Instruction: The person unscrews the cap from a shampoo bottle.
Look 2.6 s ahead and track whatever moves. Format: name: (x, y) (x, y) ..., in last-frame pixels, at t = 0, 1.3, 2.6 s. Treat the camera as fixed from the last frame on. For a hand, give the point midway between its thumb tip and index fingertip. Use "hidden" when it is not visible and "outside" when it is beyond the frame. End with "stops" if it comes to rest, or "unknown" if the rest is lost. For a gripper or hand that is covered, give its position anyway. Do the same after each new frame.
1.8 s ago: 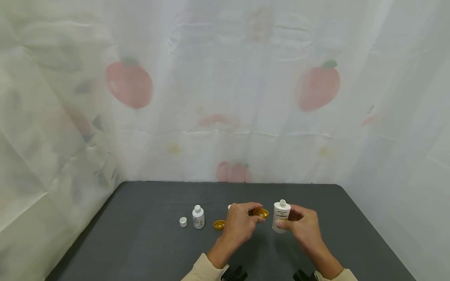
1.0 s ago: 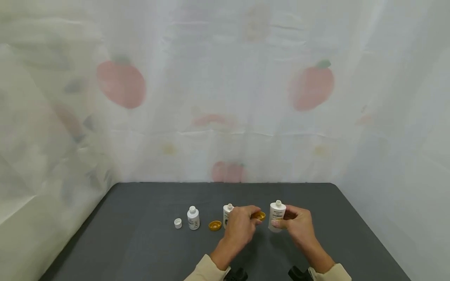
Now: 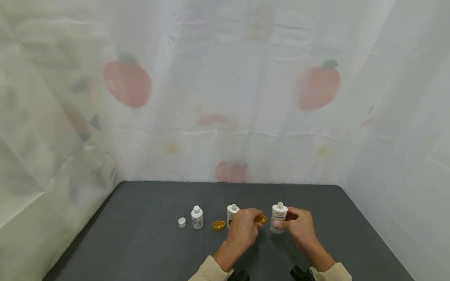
left hand: (257, 221) (255, 225) (254, 229)

